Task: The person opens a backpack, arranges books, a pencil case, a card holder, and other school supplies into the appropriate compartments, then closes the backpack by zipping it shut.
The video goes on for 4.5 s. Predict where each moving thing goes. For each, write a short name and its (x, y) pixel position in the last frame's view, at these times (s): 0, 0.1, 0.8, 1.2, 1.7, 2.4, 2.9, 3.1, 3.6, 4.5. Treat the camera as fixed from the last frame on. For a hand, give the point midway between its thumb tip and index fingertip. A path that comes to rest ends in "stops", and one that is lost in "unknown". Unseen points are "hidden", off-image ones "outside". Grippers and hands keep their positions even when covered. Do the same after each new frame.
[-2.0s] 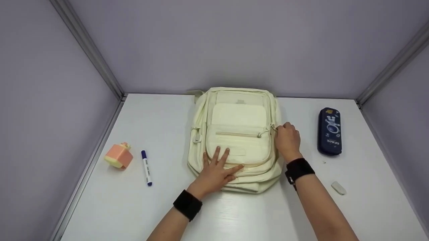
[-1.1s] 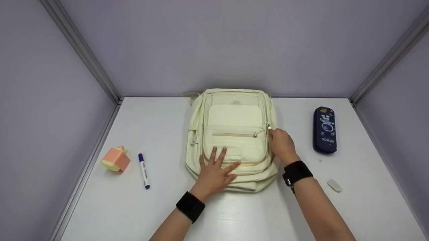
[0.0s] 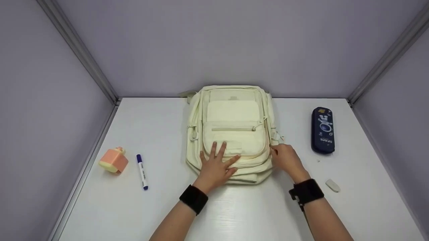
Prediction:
right hand: (271, 148) (272, 149) (261, 168) (248, 170) (245, 170) (241, 177) (252, 162) stops

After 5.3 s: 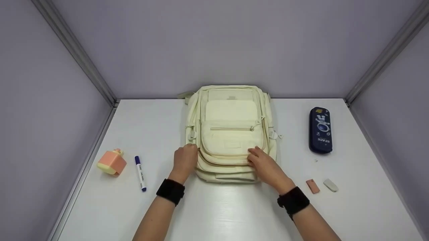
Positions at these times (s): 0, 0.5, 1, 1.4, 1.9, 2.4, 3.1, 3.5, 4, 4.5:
cream backpack: (231, 134) (231, 134) (231, 134) (231, 134) (230, 134) (230, 134) (231, 134) (231, 136) (232, 140) (231, 143)
left hand: (196, 150) (195, 141) (196, 130) (196, 126) (196, 122) (196, 124) (220, 141) (224, 156) (224, 160) (220, 149)
right hand: (248, 161) (248, 161) (249, 161) (250, 161) (250, 161) (249, 156) (250, 156) (251, 154) (253, 159) (256, 151)

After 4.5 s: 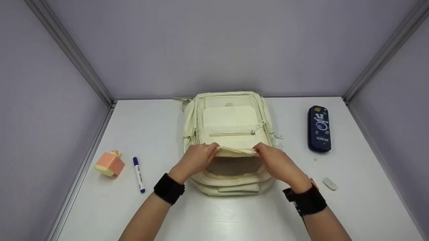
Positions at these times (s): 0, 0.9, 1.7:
left hand: (219, 149) (216, 130) (203, 120)
right hand: (255, 151) (253, 125) (266, 111)

